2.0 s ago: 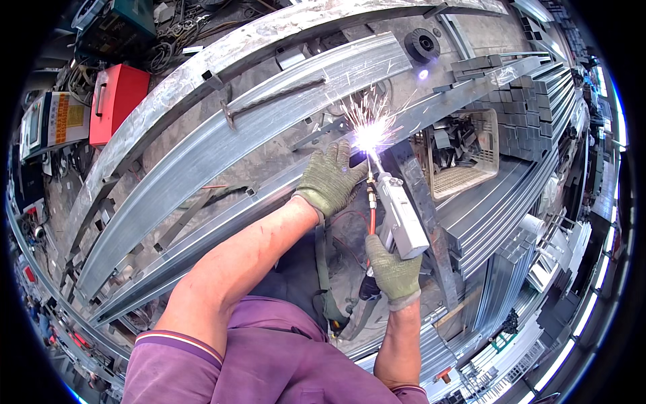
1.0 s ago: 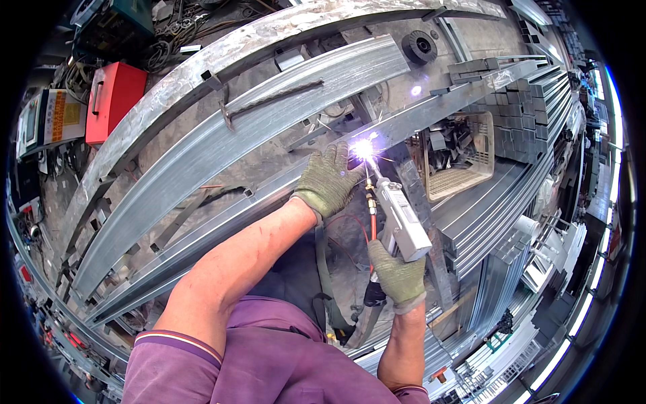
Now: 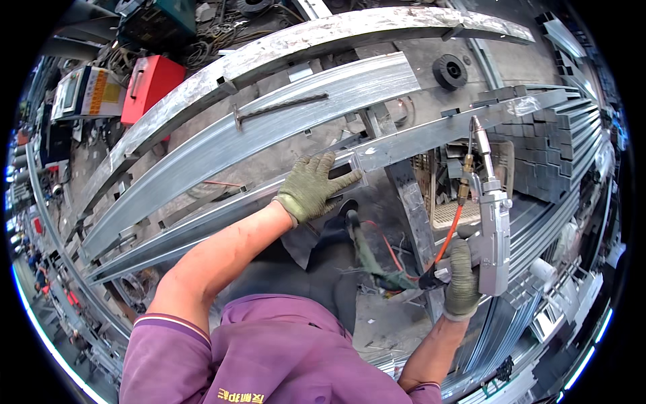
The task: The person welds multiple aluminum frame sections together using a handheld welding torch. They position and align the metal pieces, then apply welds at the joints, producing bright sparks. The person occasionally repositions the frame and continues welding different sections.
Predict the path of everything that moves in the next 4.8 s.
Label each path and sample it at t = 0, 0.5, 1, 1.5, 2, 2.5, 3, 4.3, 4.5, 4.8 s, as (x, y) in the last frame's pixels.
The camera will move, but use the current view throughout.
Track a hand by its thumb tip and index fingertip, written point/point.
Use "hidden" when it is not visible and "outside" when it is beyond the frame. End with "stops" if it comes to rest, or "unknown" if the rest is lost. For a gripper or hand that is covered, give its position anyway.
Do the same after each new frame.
handheld laser welding torch: (493, 227) (493, 190) (454, 217) (442, 204) (435, 205) (433, 205) (434, 206) (438, 213) (437, 213) (446, 218)
left hand: (335, 198)/(361, 172) (329, 203)/(336, 169) (308, 216)/(303, 196) stops
right hand: (453, 244)/(466, 231) (467, 215)/(474, 194) (449, 244)/(449, 231) (441, 231)/(437, 215) (438, 232)/(435, 221) (437, 233)/(433, 220) (440, 233)/(435, 220) (442, 233)/(436, 217) (441, 231)/(441, 222) (443, 242)/(443, 234)

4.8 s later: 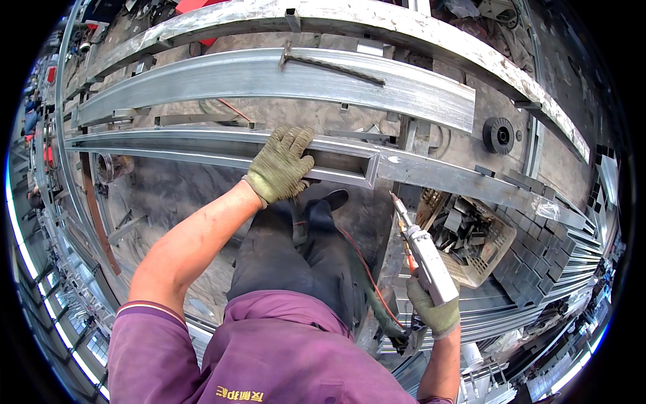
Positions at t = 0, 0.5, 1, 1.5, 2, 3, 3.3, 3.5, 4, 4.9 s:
handheld laser welding torch: (428, 263) (420, 257) (407, 243) (406, 242) (404, 241) (403, 240) (410, 256) (402, 258) (407, 249) (345, 250)
left hand: (301, 183)/(306, 162) (302, 185)/(306, 162) (302, 185)/(307, 162) (303, 186)/(308, 163) (304, 185)/(308, 162) (303, 185)/(308, 162) (304, 184)/(308, 163) (303, 184)/(307, 162) (312, 183)/(310, 164) (330, 176)/(332, 157)
right hand: (412, 283)/(416, 276) (403, 278)/(408, 269) (388, 261)/(395, 253) (388, 262)/(394, 253) (387, 262)/(393, 252) (386, 262)/(394, 253) (389, 272)/(395, 264) (385, 278)/(390, 268) (393, 274)/(397, 257) (341, 234)/(350, 213)

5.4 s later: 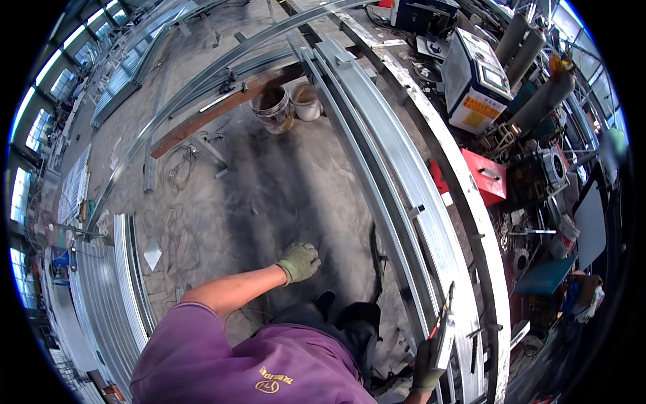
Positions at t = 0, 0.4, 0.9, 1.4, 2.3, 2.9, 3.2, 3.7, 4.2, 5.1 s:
handheld laser welding torch: (443, 338) (435, 238) (438, 176) (406, 119) (379, 106) (371, 81) stops
small metal end cap piece: hidden (345, 60) (345, 60) (345, 60) (354, 64) (309, 57) (316, 63) (317, 69) stops
left hand: (319, 262)/(313, 258) (315, 254)/(310, 253) (296, 162)/(293, 159) (325, 63)/(319, 54) (352, 66)/(354, 66) (308, 54)/(302, 58) (318, 63)/(311, 66) (315, 72)/(311, 71) (316, 73)/(312, 71) (239, 110)/(237, 108)
right hand: (427, 343)/(434, 337) (422, 252)/(424, 253) (423, 193)/(426, 193) (397, 141)/(401, 147) (366, 122)/(377, 130) (383, 107)/(400, 102) (346, 77)/(358, 73) (327, 95)/(336, 96) (329, 98)/(337, 99) (332, 98)/(339, 99)

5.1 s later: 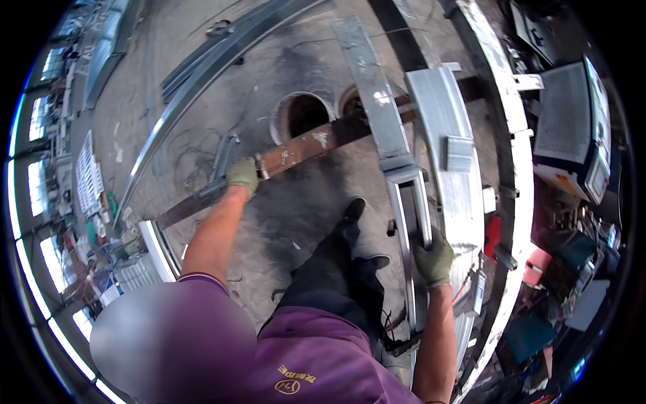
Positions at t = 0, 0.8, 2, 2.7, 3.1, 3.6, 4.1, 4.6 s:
ball-peen hammer with steel handle: (232, 178) (427, 249) (418, 217) (422, 216) (416, 218) (440, 241) (439, 231) (428, 252)
left hand: (257, 173)/(254, 165) (394, 212)/(391, 193) (404, 196)/(397, 158) (408, 201)/(398, 156) (406, 196)/(401, 160) (402, 193)/(402, 165) (402, 192)/(401, 166) (401, 184)/(409, 160)
right hand: (416, 240)/(425, 232) (408, 256)/(415, 251) (412, 213)/(405, 226) (414, 221)/(405, 229) (412, 212)/(404, 229) (419, 237)/(430, 250) (417, 229)/(435, 239) (414, 256)/(425, 262)

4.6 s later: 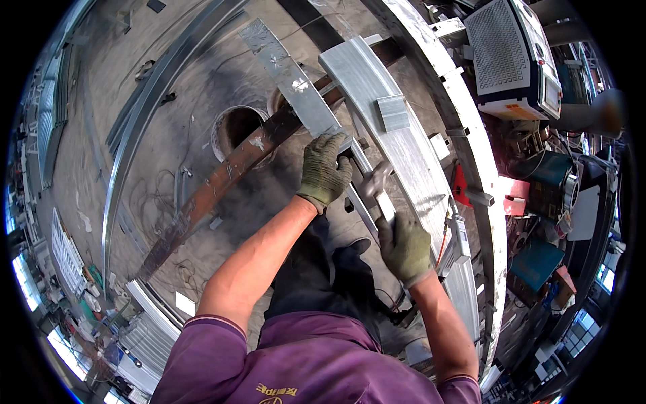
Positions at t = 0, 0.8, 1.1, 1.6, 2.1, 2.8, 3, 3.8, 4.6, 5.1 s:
handheld laser welding torch: (458, 236) (458, 236) (458, 236) (458, 236) (458, 236) (456, 239) (449, 235) (421, 249) (376, 221) (370, 219)
ball-peen hammer with steel handle: (390, 213) (383, 229) (382, 223) (418, 199) (422, 176) stops
small metal end cap piece: (343, 144) (346, 146) (346, 145) (344, 145) (344, 146) (338, 145) (329, 142) (343, 146) (353, 149) (354, 150)
left hand: (343, 159)/(342, 134) (343, 158)/(345, 136) (345, 158)/(347, 137) (343, 158)/(345, 134) (344, 160)/(344, 136) (340, 158)/(337, 136) (330, 156)/(327, 134) (344, 160)/(340, 139) (353, 164)/(347, 143) (355, 164)/(349, 144)
right hand: (378, 222)/(394, 225) (377, 236)/(393, 237) (377, 232)/(392, 234) (406, 198)/(410, 206) (417, 180)/(427, 171) (437, 255)/(444, 251) (436, 242)/(443, 241) (399, 262)/(402, 252) (346, 235)/(354, 229) (339, 235)/(347, 229)

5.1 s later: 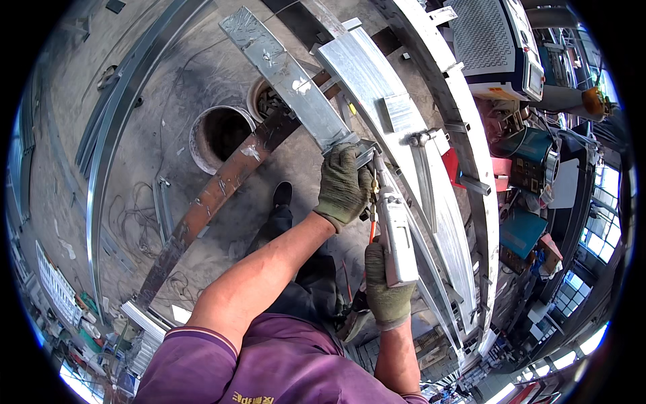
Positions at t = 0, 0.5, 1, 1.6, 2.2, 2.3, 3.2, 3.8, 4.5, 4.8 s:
handheld laser welding torch: (396, 232) (389, 232) (389, 233) (388, 238) (388, 241) (388, 242) (440, 257) (495, 225) (448, 171) (435, 180)
small metal end cap piece: (364, 156) (364, 155) (363, 156) (362, 158) (361, 158) (361, 158) (361, 153) (347, 155) stops
left hand: (366, 169)/(357, 149) (366, 169)/(358, 147) (367, 169)/(358, 146) (368, 172)/(355, 146) (367, 170)/(357, 141) (368, 169)/(358, 141) (363, 169)/(357, 147) (363, 175)/(330, 155) (374, 193)/(349, 191) (377, 193)/(352, 191)
right hand: (368, 252)/(374, 244) (363, 248)/(374, 233) (361, 249)/(369, 241) (362, 252)/(368, 247) (363, 256)/(370, 248) (363, 256)/(370, 248) (415, 279)/(414, 272) (486, 248)/(483, 242) (452, 212)/(448, 197) (443, 213)/(439, 200)

